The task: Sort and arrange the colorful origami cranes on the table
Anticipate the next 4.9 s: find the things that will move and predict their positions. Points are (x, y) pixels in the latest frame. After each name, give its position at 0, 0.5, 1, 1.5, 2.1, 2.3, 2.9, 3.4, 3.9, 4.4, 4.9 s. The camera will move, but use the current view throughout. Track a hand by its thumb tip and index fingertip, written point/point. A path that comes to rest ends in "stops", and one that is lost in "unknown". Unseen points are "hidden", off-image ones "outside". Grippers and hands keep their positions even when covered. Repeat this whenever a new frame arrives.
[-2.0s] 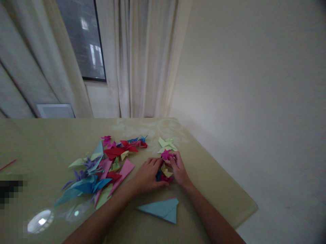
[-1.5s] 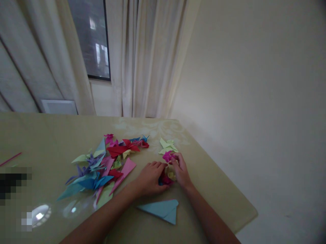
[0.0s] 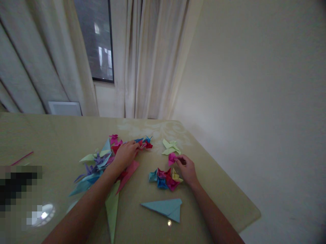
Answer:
red origami butterfly: (142, 146) (157, 157) (156, 160) (158, 162) stops
pink origami butterfly: hidden hidden hidden hidden (146, 141) (158, 146) (179, 158) stops
red origami flower: (149, 146) (149, 146) (149, 146) (149, 146) (149, 146) (149, 146) (149, 146) (149, 148) (160, 162) (159, 199) (159, 199)
blue origami butterfly: (139, 141) (139, 141) (139, 141) (139, 141) (139, 141) (139, 141) (139, 141) (139, 141) (139, 141) (139, 140) (159, 140)
left hand: (137, 149)/(140, 150) (153, 154)/(155, 157) (152, 157)/(154, 159) (150, 151)/(153, 152) (146, 142)/(146, 143) (161, 145)/(157, 148) (164, 146)/(165, 150) (147, 149)/(149, 152) (168, 156)/(168, 158) (144, 148)/(148, 145) (156, 144)/(158, 139)
right hand: (175, 159)/(174, 158) (175, 159)/(174, 159) (173, 160)/(172, 160) (172, 161)/(171, 161) (173, 162)/(171, 162) (177, 160)/(175, 158) (181, 158)/(179, 157) (179, 158)/(178, 160) (179, 159)/(178, 161) (180, 156)/(179, 159) (185, 155)/(181, 155)

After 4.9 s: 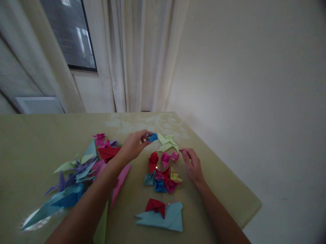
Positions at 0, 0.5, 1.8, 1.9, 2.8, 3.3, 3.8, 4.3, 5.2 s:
pink paper airplane: (120, 181) (120, 181) (120, 181) (120, 181) (120, 181) (111, 184) (130, 197) stops
blue origami butterfly: (153, 138) (179, 161) (186, 164) (186, 169) stops
blue origami flower: (140, 137) (140, 137) (159, 180) (160, 182) (150, 180) (150, 180) (150, 180) hidden hidden
yellow origami flower: (122, 156) (122, 156) (122, 156) (122, 156) (122, 156) (121, 151) (112, 153) (152, 181) (145, 182)
left hand: (150, 142)/(152, 136) (170, 158)/(177, 158) (160, 173)/(162, 166) (161, 171)/(162, 168) (126, 167)/(126, 158) (123, 168)/(121, 153) (117, 166)/(112, 151) (139, 185)/(149, 173) (125, 184)/(125, 175)
right hand: (183, 151)/(179, 152) (185, 160)/(178, 156) (189, 148)/(187, 150) (191, 148)/(188, 150) (170, 170)/(166, 174) (159, 165)/(154, 161) (163, 164)/(162, 151) (164, 151)/(161, 149) (151, 163)/(152, 157)

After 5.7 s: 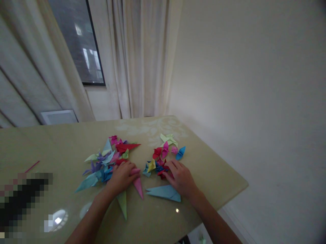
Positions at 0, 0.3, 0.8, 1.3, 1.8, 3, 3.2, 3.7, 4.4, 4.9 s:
light blue paper airplane: (166, 193) (162, 191) (161, 205) (161, 205) (162, 200) hidden hidden (158, 177) (163, 187) (157, 181)
pink paper airplane: (138, 182) (135, 195) (157, 209) (158, 211) (170, 186) (130, 184) (120, 186) (154, 203) (165, 194) (150, 188)
light green paper airplane: (122, 202) (122, 202) (122, 202) (122, 202) (122, 202) (122, 202) (122, 202) (122, 202) (122, 202) (124, 209)
left hand: (136, 173)/(134, 173) (138, 173)/(135, 177) (154, 192)/(155, 178) (153, 185)/(153, 185) (154, 207)/(158, 189) (143, 175)/(151, 177) (145, 174)/(148, 184) (152, 183)/(157, 197) (144, 197)/(151, 184) (122, 203)/(128, 195)
right hand: (164, 173)/(163, 168) (163, 208)/(162, 192) (172, 199)/(172, 185) (171, 195)/(170, 191) (186, 185)/(185, 186) (147, 204)/(144, 184) (152, 198)/(151, 185) (158, 189)/(153, 186) (159, 188)/(154, 182) (155, 187)/(148, 189)

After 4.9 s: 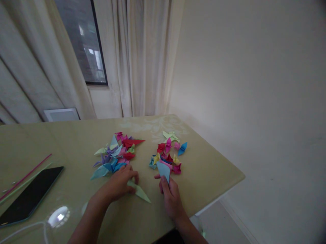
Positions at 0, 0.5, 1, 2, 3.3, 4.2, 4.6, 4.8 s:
light blue paper airplane: (164, 171) (166, 172) (167, 172) (166, 181) hidden (161, 191) (156, 188) (154, 187)
pink paper airplane: (167, 164) (167, 165) (167, 166) (162, 169) (150, 178) (150, 188) (144, 187) (141, 193)
light green paper airplane: (139, 190) (152, 197) (156, 178) (164, 178) (150, 185) (156, 195) (156, 196) (156, 205)
red origami flower: (128, 156) (128, 156) (128, 156) (128, 156) (128, 156) (131, 158) (133, 158) (142, 159)
left hand: (131, 192)/(137, 185) (148, 200)/(148, 185) (149, 169)/(146, 168) (161, 175)/(158, 172) (144, 162)/(151, 170) (135, 159)/(137, 155) (132, 159)/(134, 156) (141, 163)/(142, 161)

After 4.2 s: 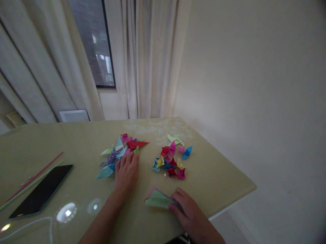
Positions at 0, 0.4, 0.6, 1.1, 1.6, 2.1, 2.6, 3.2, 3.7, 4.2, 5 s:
light blue paper airplane: (164, 195) (159, 192) stops
pink paper airplane: (152, 192) (147, 190) (144, 196) stops
red origami flower: (136, 160) (136, 160) (145, 162) (172, 168) (176, 163) stops
light green origami flower: (136, 150) (136, 150) (136, 150) (136, 150) (140, 155) (154, 155) (169, 174) (169, 161) stops
light blue origami crane: hidden hidden hidden (120, 153) (120, 153) (120, 153) (120, 153) (118, 154) (117, 154) (148, 159) (195, 138)
left hand: (139, 161)/(141, 157) (136, 161)/(138, 157) (144, 165)/(146, 163) (152, 172)/(155, 164) (143, 164)/(144, 158) (149, 170)/(153, 159) (161, 188)/(173, 186) (125, 162)/(127, 157) (124, 159)/(124, 156) (140, 160)/(138, 154) (126, 163)/(124, 160)
right hand: (169, 202)/(168, 206) (168, 200)/(162, 195) (170, 194)/(165, 185) (176, 171)/(175, 170) (179, 173)/(176, 176) (177, 177)/(175, 172) (176, 184)/(171, 179) (176, 178)/(173, 170) (176, 181)/(171, 179) (173, 173)/(170, 167) (197, 138)/(197, 139)

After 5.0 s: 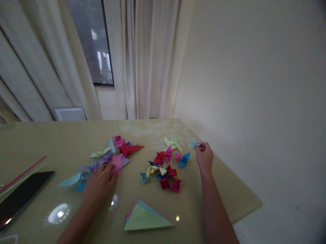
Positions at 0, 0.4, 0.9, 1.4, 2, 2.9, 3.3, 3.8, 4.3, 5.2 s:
pink paper airplane: (118, 163) (119, 162) (126, 164) (138, 180) (146, 199) (136, 217) (142, 221) stops
pink paper airplane: hidden hidden hidden (118, 165) (119, 163) (114, 155) (147, 169) (142, 217) (131, 227) (131, 227)
purple paper airplane: (125, 161) (125, 161) (125, 161) (125, 161) (125, 161) (125, 161) (125, 161) (124, 166) (130, 157) (133, 213)
light blue origami crane: (194, 144) (199, 151) (199, 163) stops
left hand: (116, 170)/(114, 166) (116, 168)/(117, 167) (119, 168)/(121, 165) (141, 183)/(141, 177) (122, 167)/(124, 165) (111, 163)/(112, 161) (140, 176)/(141, 178) (121, 172)/(119, 169) (125, 166)/(127, 168) (124, 173)/(122, 170)
right hand: (196, 144)/(196, 144) (202, 149)/(201, 150) (170, 152)/(168, 150) (140, 175)/(144, 163) (143, 194)/(145, 186) (133, 234)/(140, 213) (144, 170)/(146, 173) (136, 208)/(141, 203) (138, 177)/(138, 175) (137, 223)/(135, 209)

